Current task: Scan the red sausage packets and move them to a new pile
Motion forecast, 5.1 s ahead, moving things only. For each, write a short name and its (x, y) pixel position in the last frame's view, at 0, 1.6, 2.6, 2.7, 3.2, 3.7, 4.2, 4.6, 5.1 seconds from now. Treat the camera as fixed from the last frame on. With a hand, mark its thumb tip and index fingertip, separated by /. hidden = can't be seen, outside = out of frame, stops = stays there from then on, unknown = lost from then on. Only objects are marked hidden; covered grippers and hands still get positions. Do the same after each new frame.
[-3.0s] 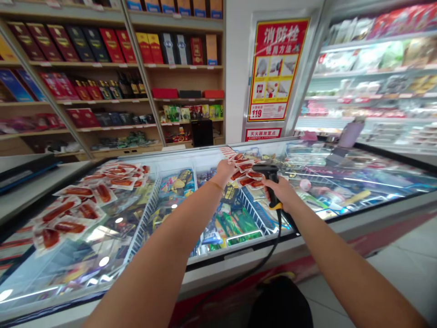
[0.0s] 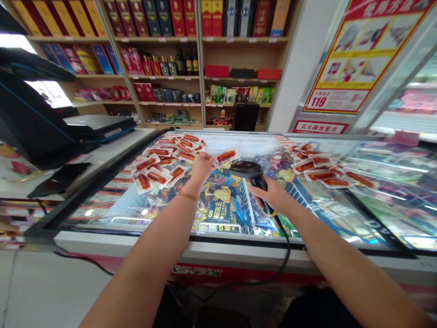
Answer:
black and yellow barcode scanner: (253, 177) (364, 173) (265, 170) (264, 171) (266, 169) (265, 170) (264, 171) (256, 174) (248, 177)
red sausage packet: (177, 173) (177, 173) (222, 174) (225, 178) (229, 179) (226, 181) (226, 172) (223, 160) (221, 157)
right hand: (248, 189)/(252, 188) (347, 173)/(353, 176) (255, 173)/(260, 175) (255, 173)/(260, 175) (256, 173)/(262, 174) (256, 174)/(261, 175) (256, 175)/(260, 175) (250, 182)/(255, 183) (243, 190)/(246, 188)

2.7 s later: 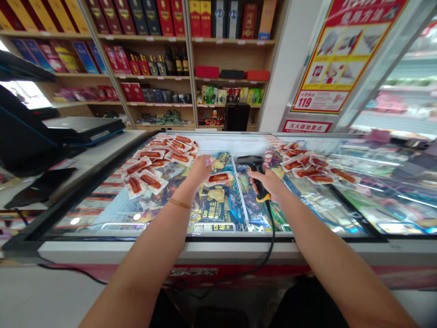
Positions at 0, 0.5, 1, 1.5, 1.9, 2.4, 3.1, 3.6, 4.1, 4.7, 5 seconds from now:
black and yellow barcode scanner: (255, 170) (257, 169) (256, 169) (255, 170) (248, 174) (240, 177) (290, 162) (367, 172) (311, 161) (246, 169) (249, 168)
red sausage packet: (218, 179) (222, 179) (220, 181) (219, 172) (215, 161) (213, 158) (242, 158) hidden hidden hidden hidden
red sausage packet: (151, 181) (151, 181) (151, 181) (151, 181) (151, 181) (151, 181) (151, 181) (151, 181) (151, 181) (152, 181) (179, 182)
red sausage packet: (135, 185) (135, 185) (135, 185) (135, 185) (135, 185) (135, 185) (135, 185) (135, 185) (135, 185) (134, 182) (151, 173)
left hand: (211, 165)/(212, 159) (226, 184)/(217, 178) (227, 184)/(224, 168) (208, 165)/(208, 169) (203, 159)/(205, 160) (201, 157)/(203, 159) (227, 156)/(228, 157) unknown
right hand: (247, 173)/(251, 174) (248, 173)/(253, 173) (248, 174)/(252, 174) (247, 175)/(252, 174) (242, 181)/(247, 182) (236, 189)/(239, 187) (280, 166)/(284, 166) (352, 170)/(359, 175) (299, 163)/(304, 165) (238, 171)/(242, 171) (241, 171)/(245, 172)

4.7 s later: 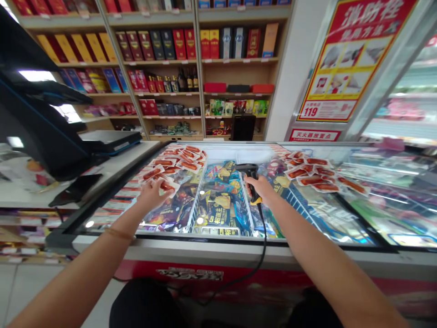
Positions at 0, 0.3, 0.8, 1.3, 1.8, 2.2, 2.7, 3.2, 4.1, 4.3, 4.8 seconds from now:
black and yellow barcode scanner: (251, 176) (253, 176) (254, 175) (256, 174) (252, 176) (244, 178) (244, 178) (260, 171) (361, 179) (328, 174) (253, 168)
red sausage packet: (166, 186) (189, 187) (214, 171) (227, 172) (226, 164) (226, 162) (227, 163) (233, 165) (304, 153) hidden hidden
red sausage packet: (150, 187) (165, 179) stops
left hand: (172, 189)/(164, 180) (193, 190)/(185, 181) (217, 173)/(208, 172) (224, 176)/(216, 169) (218, 167)/(218, 166) (217, 165)/(218, 164) (217, 165)/(219, 163) (224, 168)/(225, 167) (309, 166)/(311, 162) (277, 168)/(274, 161) (207, 173)/(196, 171)
right hand: (243, 178)/(247, 178) (246, 178)/(250, 179) (247, 179)/(251, 179) (247, 177)/(252, 178) (244, 181)/(248, 181) (239, 188)/(244, 188) (239, 188)/(242, 186) (253, 177)/(256, 176) (343, 181)/(351, 183) (316, 176)/(322, 178) (246, 172)/(249, 172)

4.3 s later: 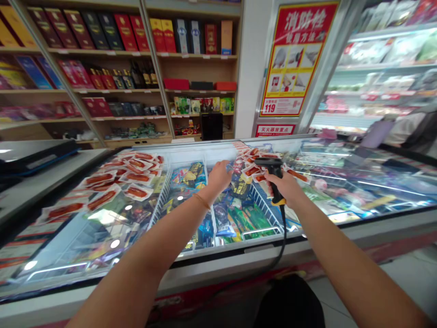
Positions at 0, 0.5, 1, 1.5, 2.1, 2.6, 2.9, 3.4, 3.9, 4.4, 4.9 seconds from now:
black and yellow barcode scanner: (272, 172) (202, 176) (202, 184) (197, 187) (186, 193) (188, 192) (230, 177) (296, 165) (270, 165) (207, 172) (205, 182)
red sausage packet: (137, 192) (136, 192) (169, 191) (172, 183) (165, 175) (167, 175) (195, 171) (255, 145) hidden hidden hidden
left hand: (232, 171)/(230, 163) (158, 185)/(147, 184) (163, 192)/(156, 186) (167, 186)/(161, 188) (161, 179)/(153, 184) (161, 180)/(155, 183) (188, 175)/(183, 178) (249, 147)/(247, 148) (228, 158)/(226, 158) (158, 182)/(156, 178) (152, 186)/(154, 181)
right hand: (263, 175)/(268, 177) (195, 181)/(199, 180) (194, 191)/(199, 190) (189, 196)/(196, 194) (180, 205)/(187, 204) (182, 203)/(187, 201) (221, 183)/(227, 182) (284, 167)/(290, 169) (258, 168)/(263, 170) (199, 177)/(204, 176) (197, 189)/(204, 187)

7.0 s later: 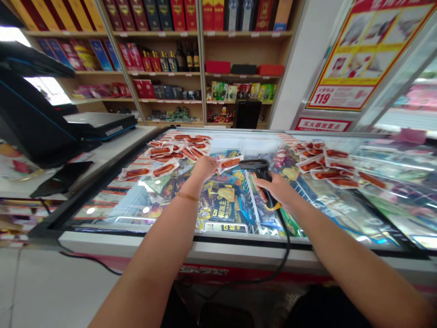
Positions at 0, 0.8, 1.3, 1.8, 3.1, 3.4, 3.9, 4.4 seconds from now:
black and yellow barcode scanner: (261, 173) (253, 176) (331, 173) (413, 192) (264, 167) (260, 170) stops
red sausage packet: hidden (230, 155) (283, 161) (352, 179) (347, 196) stops
red sausage packet: (197, 153) (197, 153) (197, 153) (197, 153) (207, 160) (225, 166) (225, 160) (223, 155)
right hand: (252, 180)/(259, 180) (248, 186)/(252, 185) (317, 177)/(322, 179) (388, 191)/(397, 194) (256, 170)/(260, 171) (251, 175)/(257, 176) stops

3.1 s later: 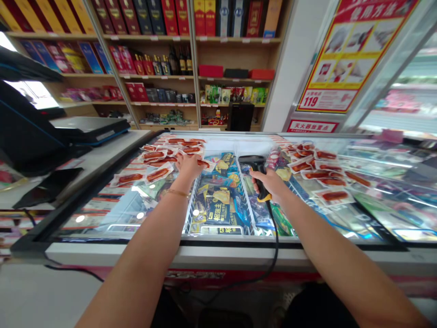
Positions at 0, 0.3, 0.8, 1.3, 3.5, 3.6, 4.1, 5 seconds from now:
black and yellow barcode scanner: (257, 169) (253, 172) (251, 174) (250, 172) (365, 162) (349, 159) (255, 165) (259, 170)
red sausage packet: (201, 163) (220, 169) (219, 163) (217, 159) (303, 147) hidden hidden hidden
red sausage packet: (183, 158) (183, 158) (183, 158) (183, 158) (183, 158) (183, 158) (183, 159) (204, 178)
left hand: (205, 165)/(200, 160) (215, 174)/(211, 163) (213, 168)/(214, 167) (211, 165)/(212, 155) (294, 147)/(290, 139) (280, 149)/(275, 141) (201, 166)/(195, 162) (204, 181)/(194, 171)
right hand: (249, 172)/(253, 173) (245, 178)/(250, 178) (244, 180)/(249, 181) (244, 180)/(248, 180) (348, 162)/(354, 166) (332, 161)/(336, 164) (246, 167)/(251, 169) (250, 175)/(255, 177)

